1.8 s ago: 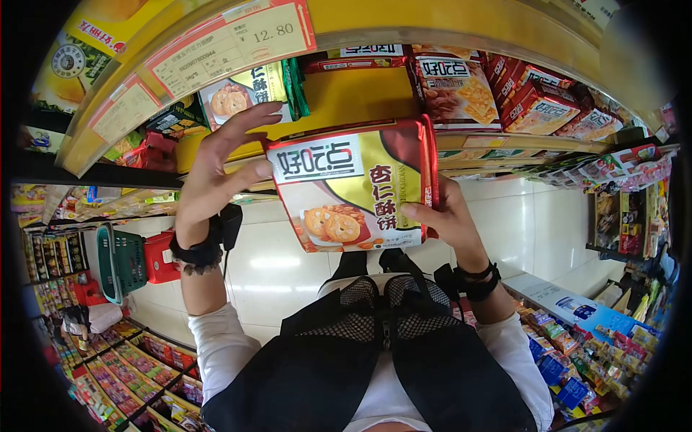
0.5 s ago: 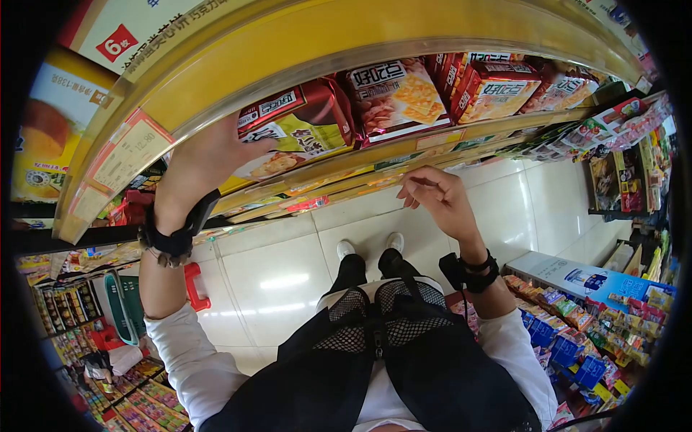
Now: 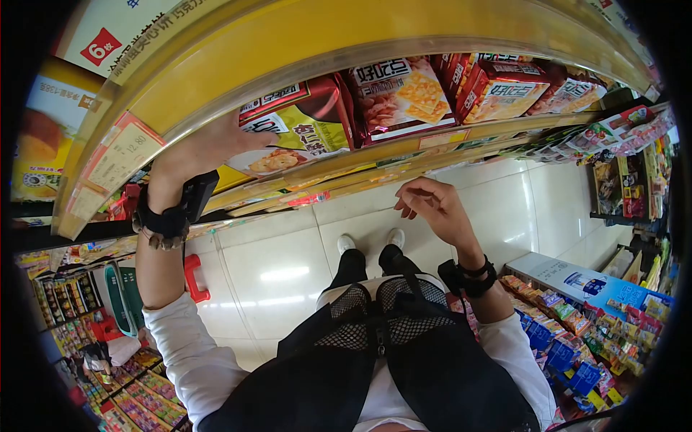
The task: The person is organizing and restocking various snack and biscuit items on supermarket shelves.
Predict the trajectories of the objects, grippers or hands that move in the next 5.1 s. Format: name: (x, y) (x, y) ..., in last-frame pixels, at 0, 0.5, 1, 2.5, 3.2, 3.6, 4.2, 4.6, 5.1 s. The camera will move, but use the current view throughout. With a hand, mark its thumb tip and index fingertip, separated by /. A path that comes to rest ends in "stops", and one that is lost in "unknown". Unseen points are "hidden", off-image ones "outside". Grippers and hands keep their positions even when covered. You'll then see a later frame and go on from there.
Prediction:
red and yellow almond biscuit pack: (290, 131) (294, 129) (294, 127) (302, 127) (300, 128) (300, 126) (302, 124) (318, 120) (311, 123)
dark red biscuit pack: (400, 96) (400, 96) (400, 96) (392, 110) (409, 112) (402, 111) (404, 107) stops
left hand: (266, 141)/(258, 87) (277, 135)/(263, 78) (274, 140)/(266, 83) (303, 138)/(289, 71) (301, 141)/(285, 73) (305, 140)/(287, 74) (306, 138)/(286, 74) (320, 134)/(302, 70) (305, 135)/(296, 65)
right hand: (407, 197)/(400, 195) (408, 203)/(402, 203) (409, 203)/(402, 204) (380, 93)/(374, 68) (402, 108)/(391, 72) (397, 104)/(382, 61) (406, 103)/(388, 64) (408, 105)/(396, 69) (411, 108)/(393, 62)

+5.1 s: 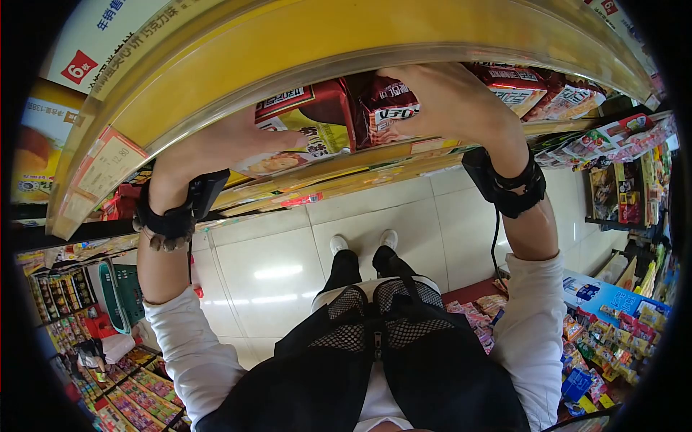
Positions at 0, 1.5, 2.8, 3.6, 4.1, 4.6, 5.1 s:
red and yellow almond biscuit pack: (299, 127) (291, 135) (227, 170) hidden hidden hidden hidden
left hand: (293, 140)/(285, 68) (249, 143)/(236, 98) (175, 321)/(177, 321) (149, 357)/(152, 356) (138, 358)/(140, 358) (111, 316)/(110, 317) (127, 299)/(121, 301)
right hand: (402, 113)/(385, 66) (396, 122)/(388, 54) (229, 297)/(231, 293) (141, 314)/(144, 313) (114, 309)/(116, 307) (105, 299)/(107, 298) (105, 287)/(106, 286)

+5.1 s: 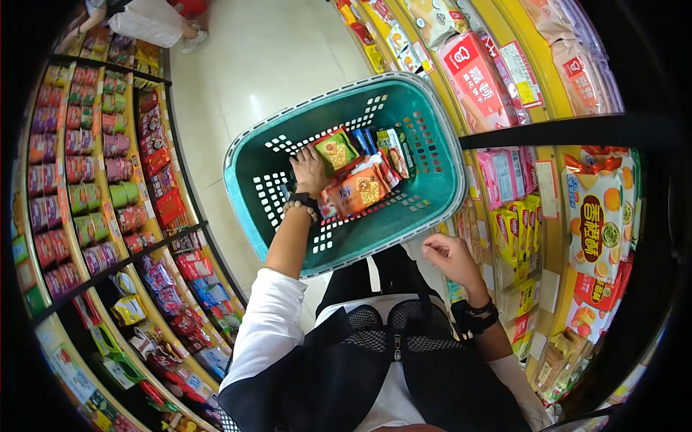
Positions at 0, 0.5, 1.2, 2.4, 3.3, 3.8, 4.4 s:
green Pacific cracker pack: (335, 150) (380, 166) (416, 212) (442, 292) (476, 394) (455, 405) outside
orange Pacific cracker pack: (360, 189) (360, 189) (361, 189) (361, 221) (498, 390) (503, 392) (478, 427)
left hand: (328, 177)/(309, 144) (355, 184)/(342, 144) (355, 195)/(338, 183) (327, 242)/(339, 202) (487, 410)/(504, 378) (507, 403)/(517, 379) outside/(492, 423)
right hand: (423, 251)/(423, 248) (420, 216)/(420, 202) (436, 215)/(433, 198) (463, 311)/(470, 283) (481, 408)/(493, 389) (454, 423)/(463, 407) outside

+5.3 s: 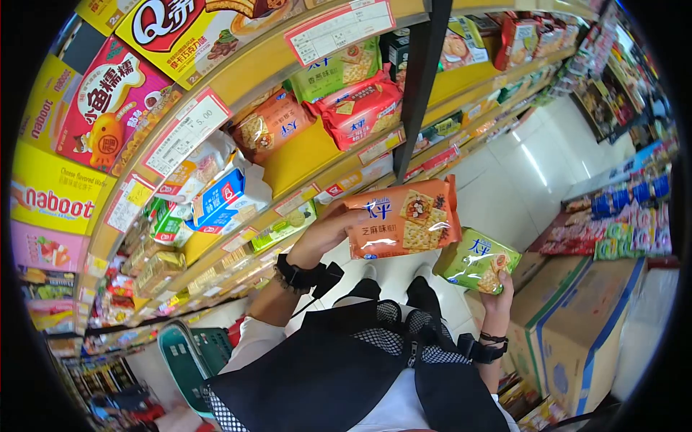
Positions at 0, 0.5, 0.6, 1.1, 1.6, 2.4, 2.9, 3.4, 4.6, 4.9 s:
green Pacific cracker pack: (478, 261) (497, 206) (495, 202) (484, 222) (435, 225) (437, 222) (432, 228) (425, 230) (425, 216) (422, 174)
orange Pacific cracker pack: (401, 220) (420, 198) (415, 198) (419, 204) (382, 208) (283, 139) (273, 134) (298, 150) (308, 143) (308, 143)
left hand: (362, 214)/(371, 200) (397, 215)/(389, 193) (394, 220)/(382, 197) (399, 222)/(388, 189) (370, 227)/(361, 209) (271, 164)/(256, 131) (261, 161)/(246, 130) (287, 171)/(271, 142) (317, 156)/(290, 130) (406, 206)/(388, 162)
right hand: (500, 271)/(494, 252) (524, 205)/(508, 193) (522, 200)/(504, 189) (501, 204)/(470, 195) (473, 200)/(437, 188) (466, 208)/(442, 194) (460, 215)/(437, 197) (453, 217)/(431, 201) (452, 208)/(434, 186) (453, 174)/(434, 151)

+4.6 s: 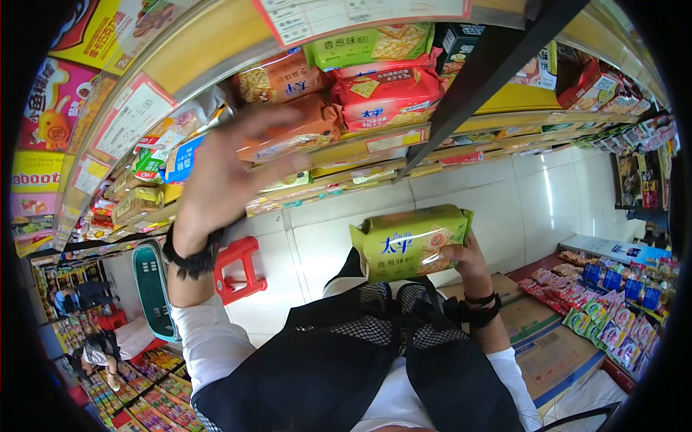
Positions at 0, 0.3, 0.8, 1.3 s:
green Pacific cracker pack: (412, 243) (423, 217) (373, 84) (384, 66)
left hand: (299, 156)/(280, 108) (385, 254)/(389, 184) (333, 129)/(322, 66) (342, 94)/(331, 37)
right hand: (442, 251)/(436, 213) (459, 231)/(452, 188) (454, 229)/(440, 213) (445, 236)/(432, 229)

